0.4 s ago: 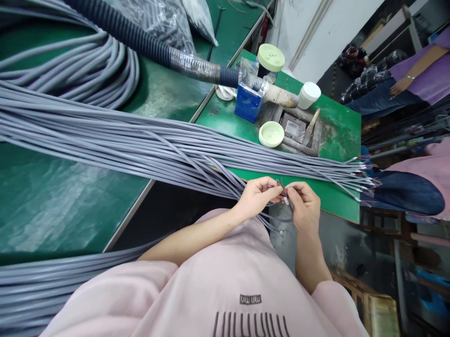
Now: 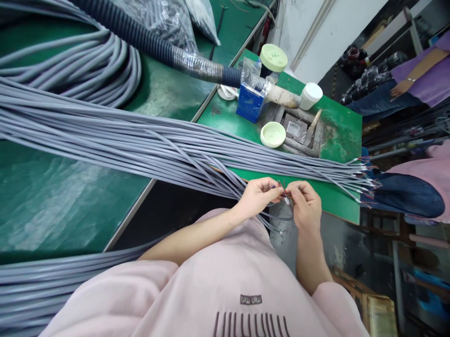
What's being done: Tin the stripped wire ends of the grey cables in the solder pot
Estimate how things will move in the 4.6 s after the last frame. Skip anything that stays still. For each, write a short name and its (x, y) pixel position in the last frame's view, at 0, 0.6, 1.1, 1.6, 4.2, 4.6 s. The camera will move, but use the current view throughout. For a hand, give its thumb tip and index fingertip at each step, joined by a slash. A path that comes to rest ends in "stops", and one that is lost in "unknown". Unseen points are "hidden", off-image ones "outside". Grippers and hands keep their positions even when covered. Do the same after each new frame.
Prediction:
grey cable with stripped ends: (288, 202) (281, 217) (285, 209) (298, 189) hidden hidden
grey cable with stripped ends: hidden hidden hidden hidden (295, 188) (303, 194)
left hand: (288, 190)/(280, 192) (287, 190)/(280, 190) (288, 194)/(288, 192) (268, 171)/(270, 171) (276, 188)/(273, 185) (282, 198)/(282, 196)
right hand: (292, 187)/(289, 189) (283, 192)/(286, 193) (293, 180)/(293, 185) (311, 132)/(316, 135) (256, 198)/(257, 205) (267, 226)/(264, 224)

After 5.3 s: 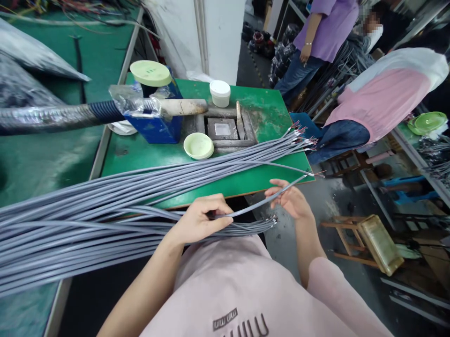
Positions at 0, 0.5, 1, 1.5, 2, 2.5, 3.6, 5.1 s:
grey cable with stripped ends: (257, 205) (254, 202) (241, 206) (242, 206) (230, 218) (220, 216) (248, 190) (237, 203)
left hand: (232, 217)/(231, 218) (248, 201)/(250, 196) (227, 195)/(232, 196) (224, 190)/(227, 192) (225, 185)/(228, 182) (216, 178)/(221, 179) (212, 184)/(216, 177) (212, 183)/(215, 179)
right hand: (288, 189)/(274, 183) (249, 212)/(242, 212) (243, 211)/(236, 218) (235, 214)/(233, 197) (234, 185)/(234, 184) (217, 166)/(222, 172) (220, 119)/(225, 123) (228, 150)/(237, 157)

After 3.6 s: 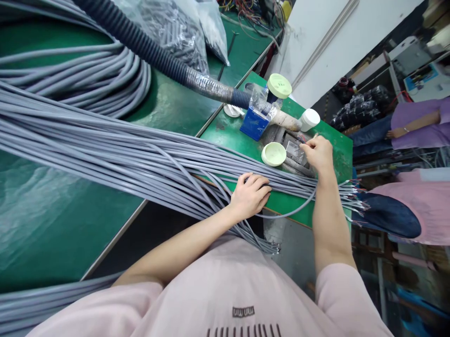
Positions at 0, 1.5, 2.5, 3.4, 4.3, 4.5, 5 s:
grey cable with stripped ends: (285, 215) (288, 230) (279, 217) (287, 221) (284, 236) (284, 239) (280, 238)
left hand: (268, 195)/(273, 190) (270, 195)/(274, 192) (286, 202)/(286, 215) (292, 226)/(293, 225) (293, 227)/(288, 227) (297, 229)/(293, 227) (292, 231)/(287, 231)
right hand: (301, 145)/(302, 149) (308, 181)/(311, 190) (279, 221)/(271, 222) (289, 209)/(284, 214) (296, 203)/(294, 217) (304, 205)/(297, 215) (305, 215)/(302, 210)

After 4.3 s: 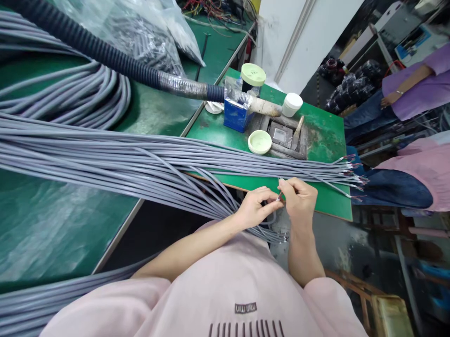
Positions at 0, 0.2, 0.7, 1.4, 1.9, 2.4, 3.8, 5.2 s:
grey cable with stripped ends: (274, 213) (274, 216) (274, 218) (272, 219) (268, 212) (266, 210) (267, 211) (291, 191)
left hand: (283, 204)/(279, 206) (286, 205)/(283, 205) (284, 209)/(281, 211) (281, 213)/(280, 212) (273, 197)/(275, 196) (267, 195)/(270, 198) (276, 200)/(278, 199) (277, 216)/(285, 207)
right hand: (281, 180)/(281, 195) (289, 181)/(284, 192) (293, 191)/(290, 187) (296, 180)/(294, 182) (275, 195)/(269, 192) (276, 195)/(270, 190) (292, 180)/(293, 187) (293, 123)/(288, 120)

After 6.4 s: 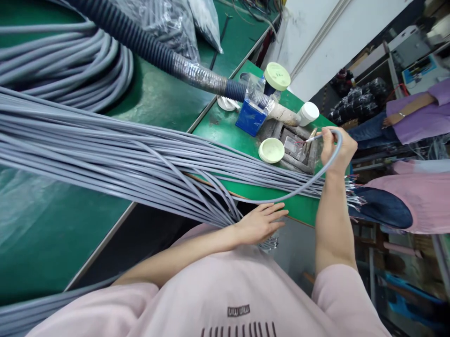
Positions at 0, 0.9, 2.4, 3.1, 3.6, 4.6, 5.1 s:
grey cable with stripped ends: hidden hidden (288, 231) (288, 236) (287, 238) (283, 231) (297, 206)
left hand: (276, 231)/(285, 224) (283, 250)/(294, 243) (298, 217)/(287, 230) (294, 210)/(287, 211) (292, 210)/(284, 209) (292, 206)/(289, 206) (280, 203)/(282, 203)

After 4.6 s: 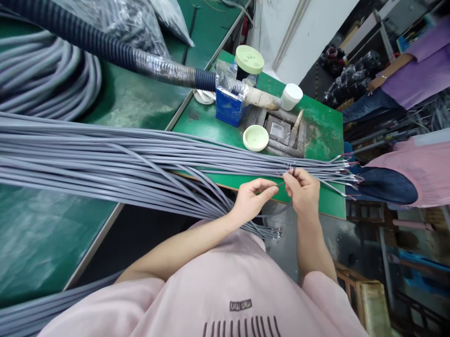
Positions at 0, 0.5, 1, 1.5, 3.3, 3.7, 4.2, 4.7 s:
grey cable with stripped ends: (271, 214) (290, 191) (290, 186) (294, 189) hidden hidden hidden hidden
grey cable with stripped ends: hidden hidden hidden hidden hidden (268, 209) (307, 195) (301, 238)
left hand: (278, 189)/(276, 189) (267, 188)/(270, 188) (267, 189)/(269, 188) (267, 188)/(269, 187) (269, 176)/(270, 170) (280, 174)/(276, 172) (284, 191)/(293, 172) (299, 196)/(295, 193)
right hand: (285, 172)/(286, 178) (289, 133)/(297, 135) (285, 133)/(287, 134) (295, 131)/(299, 138) (321, 239)/(315, 233) (301, 197)/(292, 191) (375, 206)/(371, 202) (303, 224)/(291, 216)

